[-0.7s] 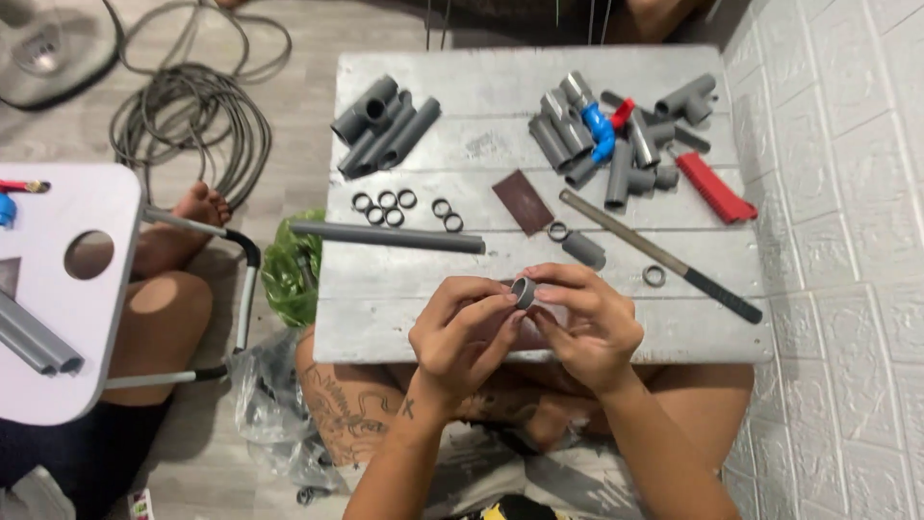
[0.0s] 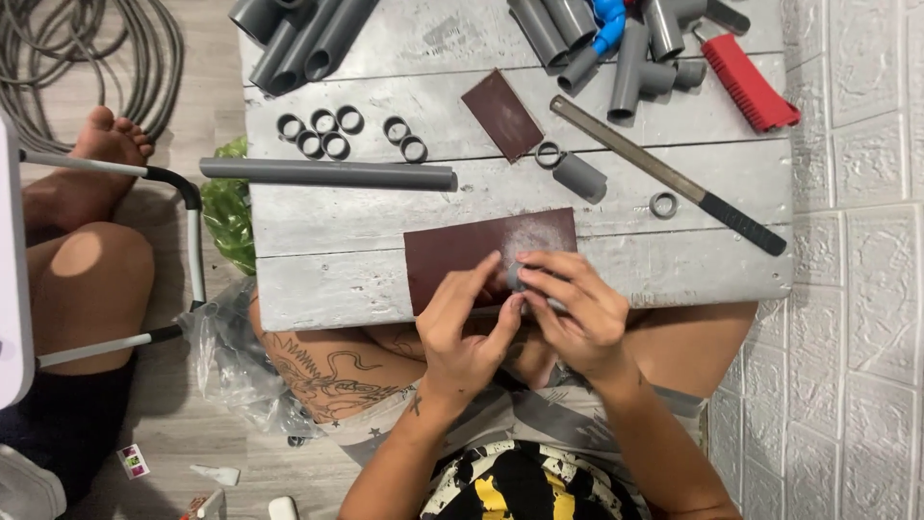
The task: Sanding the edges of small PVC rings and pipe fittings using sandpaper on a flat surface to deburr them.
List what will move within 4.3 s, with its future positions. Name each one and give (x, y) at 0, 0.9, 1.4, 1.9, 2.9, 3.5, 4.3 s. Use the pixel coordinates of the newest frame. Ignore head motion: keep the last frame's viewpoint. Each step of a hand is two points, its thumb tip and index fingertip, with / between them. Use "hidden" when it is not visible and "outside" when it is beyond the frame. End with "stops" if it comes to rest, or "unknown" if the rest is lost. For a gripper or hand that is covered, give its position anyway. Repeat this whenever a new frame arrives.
small gray PVC ring: (517, 274) (552, 258) (546, 252) (552, 264) (540, 248) (542, 263) (554, 258)
left hand: (518, 289)/(498, 251) (517, 274)/(499, 229) (522, 276)/(500, 228) (525, 280)/(502, 233) stops
right hand: (521, 282)/(516, 271) (547, 266)/(530, 257) (543, 252)/(521, 249) (552, 264)/(528, 262) (542, 250)/(520, 247) (540, 273)/(523, 263) (547, 262)/(548, 242)

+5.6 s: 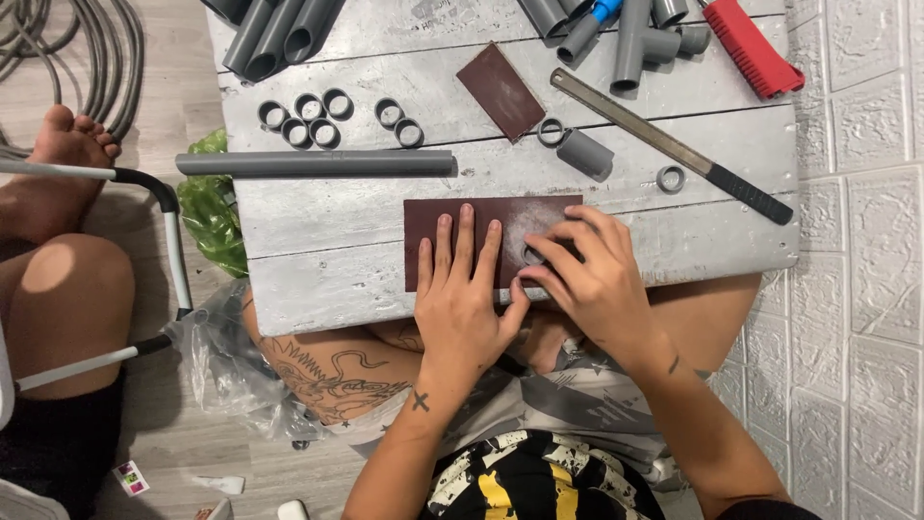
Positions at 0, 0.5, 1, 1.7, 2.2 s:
small gray PVC ring: (536, 256) (538, 261) (532, 237) (549, 253) (527, 245)
right hand: (523, 263)/(526, 234) (530, 266)/(519, 254) (527, 244)/(513, 238) (525, 263)/(526, 250) (520, 250)/(514, 235)

